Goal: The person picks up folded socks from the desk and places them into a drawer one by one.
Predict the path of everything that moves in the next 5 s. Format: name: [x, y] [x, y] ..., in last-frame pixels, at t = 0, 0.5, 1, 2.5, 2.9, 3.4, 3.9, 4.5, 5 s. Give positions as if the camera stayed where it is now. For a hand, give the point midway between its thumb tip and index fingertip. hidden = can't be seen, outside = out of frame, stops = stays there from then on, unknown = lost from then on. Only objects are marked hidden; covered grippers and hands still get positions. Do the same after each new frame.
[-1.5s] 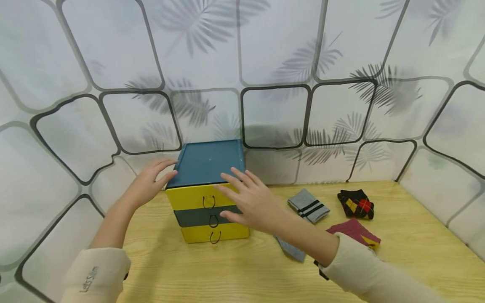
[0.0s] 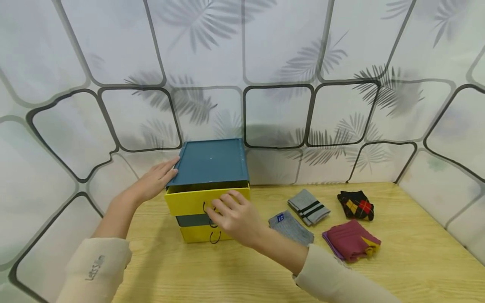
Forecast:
yellow plastic drawer with loop handle: [206, 199] [206, 203] [206, 209] [205, 226] [205, 231] stops
right hand: [210, 207] [211, 214] [209, 228] [202, 273] [201, 283] [200, 290] [208, 291] [302, 212] [336, 229]

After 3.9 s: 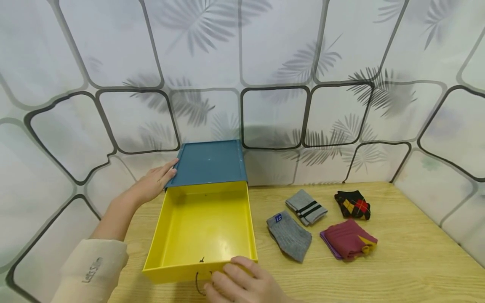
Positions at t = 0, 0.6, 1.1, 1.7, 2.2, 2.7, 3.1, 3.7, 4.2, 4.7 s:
maroon socks with yellow heel: [349, 240] [349, 240] [349, 242] [349, 246] [349, 248] [347, 248] [346, 248] [344, 233] [337, 218] [319, 202]
right hand: [207, 288] [299, 210] [333, 228] [341, 232] [346, 238] [347, 231] [347, 233] [345, 218] [339, 202] [324, 185]

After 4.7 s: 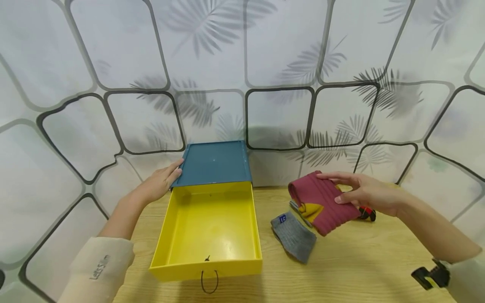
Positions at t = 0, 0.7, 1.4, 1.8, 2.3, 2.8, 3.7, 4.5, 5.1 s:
maroon socks with yellow heel: [323, 203] [256, 202] [199, 227] [197, 233] stops
right hand: [328, 186] [263, 184] [204, 211] [200, 223] [216, 212] [285, 200] [297, 230] [298, 230] [301, 217]

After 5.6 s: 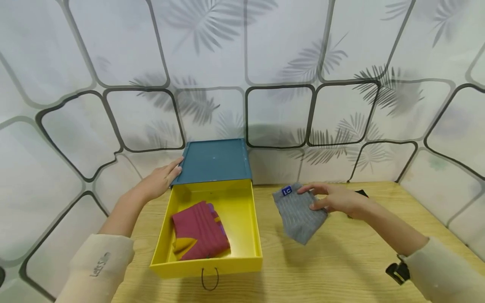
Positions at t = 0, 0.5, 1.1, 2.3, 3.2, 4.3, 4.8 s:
gray socks with blue label: [299, 213] [296, 196] [260, 193] [221, 216] [220, 214] [226, 190] [226, 190]
right hand: [304, 198] [300, 180] [266, 174] [227, 203] [219, 212] [209, 290] [211, 285]

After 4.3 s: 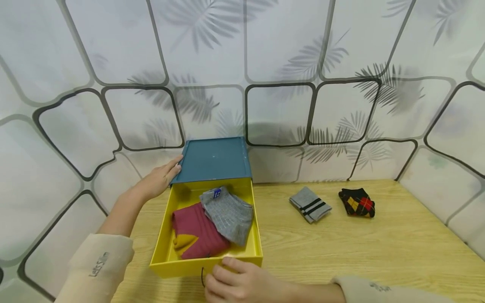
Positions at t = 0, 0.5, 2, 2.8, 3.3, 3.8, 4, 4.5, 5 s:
yellow plastic drawer with loop handle: [208, 230] [208, 229] [209, 217] [209, 209] [209, 201] [209, 198] [209, 195] stops
right hand: [209, 290] [211, 285] [214, 239] [213, 218] [213, 203] [214, 195] [214, 192] [212, 196] [219, 221]

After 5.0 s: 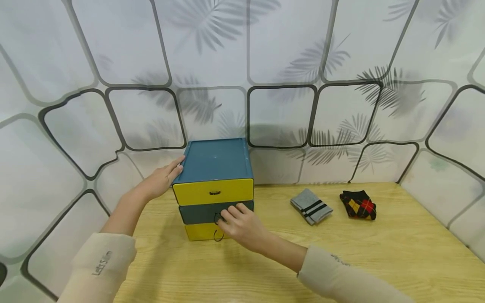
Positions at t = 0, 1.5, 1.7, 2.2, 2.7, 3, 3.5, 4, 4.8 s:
dark blue plastic drawer: [215, 213] [216, 226] [215, 230] [215, 238] [213, 245] [211, 249] stops
right hand: [221, 221] [218, 248] [218, 255] [215, 275] [208, 296] outside outside [220, 286] [308, 188]

